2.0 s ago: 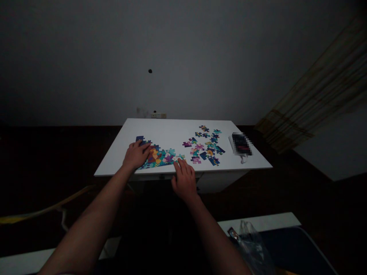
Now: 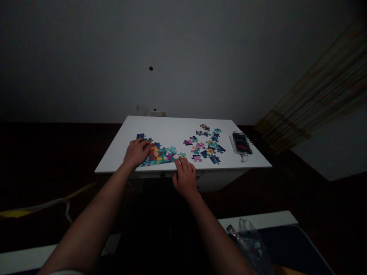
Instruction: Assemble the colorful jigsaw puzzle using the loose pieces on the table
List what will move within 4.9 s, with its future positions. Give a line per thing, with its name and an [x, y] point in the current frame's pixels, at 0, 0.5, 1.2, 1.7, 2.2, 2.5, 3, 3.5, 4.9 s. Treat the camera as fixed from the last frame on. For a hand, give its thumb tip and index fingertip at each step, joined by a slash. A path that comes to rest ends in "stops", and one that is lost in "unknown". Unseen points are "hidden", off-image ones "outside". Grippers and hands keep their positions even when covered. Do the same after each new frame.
pink jigsaw piece: [197, 158] [197, 158] [197, 158] [197, 158] [196, 158] [197, 164] [187, 150] [147, 136] [168, 110]
left hand: [151, 145]/[150, 143] [151, 145]/[150, 142] [150, 144]/[147, 139] [137, 143]/[137, 144] [134, 144]/[130, 150] [137, 144]/[134, 147] [149, 145]/[147, 143] stops
right hand: [175, 174]/[175, 160] [176, 173]/[175, 160] [176, 174]/[174, 159] [176, 175]/[173, 159] [197, 167]/[196, 157] [202, 173]/[197, 167] [190, 153]/[186, 150] [150, 134]/[149, 134] [169, 115]/[167, 109]

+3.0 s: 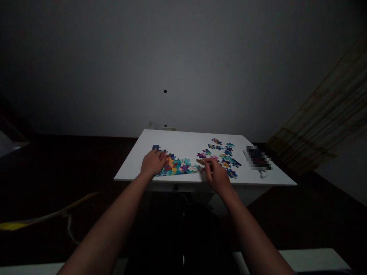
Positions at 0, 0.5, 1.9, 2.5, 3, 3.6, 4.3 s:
pink jigsaw piece: [201, 161] [162, 147] [184, 123] [177, 156] [179, 153] [184, 154] [184, 157]
right hand: [205, 164]/[201, 161] [165, 145]/[163, 145] [185, 127]/[183, 122] [179, 155]/[179, 155] [182, 152]/[182, 151] [187, 154]/[185, 149] [184, 155]/[185, 155]

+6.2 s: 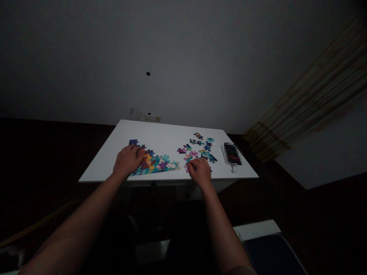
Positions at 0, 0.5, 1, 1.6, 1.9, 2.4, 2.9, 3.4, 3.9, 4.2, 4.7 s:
green and purple jigsaw piece: [188, 147] [188, 147] [188, 147] [209, 148] [218, 163] [206, 165] [207, 169] stops
yellow-green jigsaw piece: hidden hidden hidden hidden hidden hidden hidden [202, 151] [204, 147] [204, 143] [167, 162]
left hand: [142, 153]/[139, 149] [142, 152]/[140, 151] [142, 152]/[140, 153] [141, 152]/[140, 152] [143, 151]/[141, 152] [142, 152]/[140, 152] [142, 152]/[140, 152] [142, 153]/[141, 153] [139, 154]/[139, 153] [132, 154]/[132, 153] [126, 151]/[125, 152]
right hand: [189, 164]/[188, 164] [195, 163]/[191, 161] [186, 148]/[186, 146] [205, 147]/[209, 146] [218, 162]/[219, 162] [208, 165]/[208, 164] [200, 152]/[203, 150] [202, 152]/[203, 150] [204, 147]/[206, 148] [205, 139]/[207, 140] [171, 160]/[172, 162]

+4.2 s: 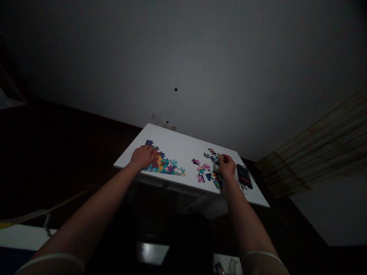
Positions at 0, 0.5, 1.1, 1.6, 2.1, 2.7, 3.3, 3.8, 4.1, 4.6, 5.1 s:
green and purple jigsaw piece: [218, 184] [218, 184] [218, 184] [218, 184] [218, 183] [209, 170] [184, 163] stops
yellow-green jigsaw piece: [218, 159] [182, 167] stops
left hand: [155, 153]/[154, 152] [151, 150]/[148, 150] [151, 150]/[149, 149] [151, 150]/[148, 149] [152, 149]/[149, 149] [152, 150]/[149, 150] [151, 149]/[148, 150] [151, 150]/[148, 150] [152, 149]/[148, 149] [152, 150]/[148, 150] [171, 173]/[172, 165]
right hand: [220, 155]/[221, 156] [186, 166]/[186, 168] [184, 168]/[186, 165] [185, 168]/[184, 168] [217, 184]/[220, 181] [207, 173]/[206, 172] [185, 161]/[182, 159] [191, 159]/[188, 159] [186, 171]/[185, 164] [175, 175]/[179, 165] [175, 175]/[179, 165]

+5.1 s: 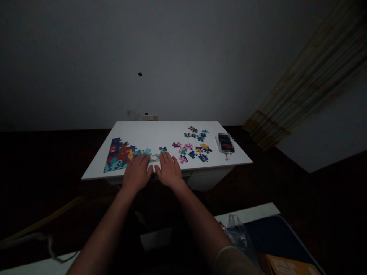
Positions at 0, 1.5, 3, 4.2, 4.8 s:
left hand: [151, 165]/[152, 157] [146, 175]/[147, 161] stops
right hand: [155, 166]/[158, 154] [206, 145]/[204, 145] [210, 145]/[208, 145] stops

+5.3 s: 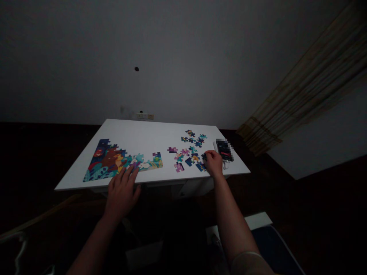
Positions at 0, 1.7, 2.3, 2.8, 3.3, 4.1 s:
light pink patterned jigsaw piece: [185, 151] [183, 152] [175, 151] [167, 167] [179, 158] [189, 163]
right hand: [207, 154]/[204, 154] [183, 153]/[183, 151] [170, 153]/[173, 149] [165, 170]/[165, 166] [178, 163]/[175, 160] [181, 175]/[179, 170]

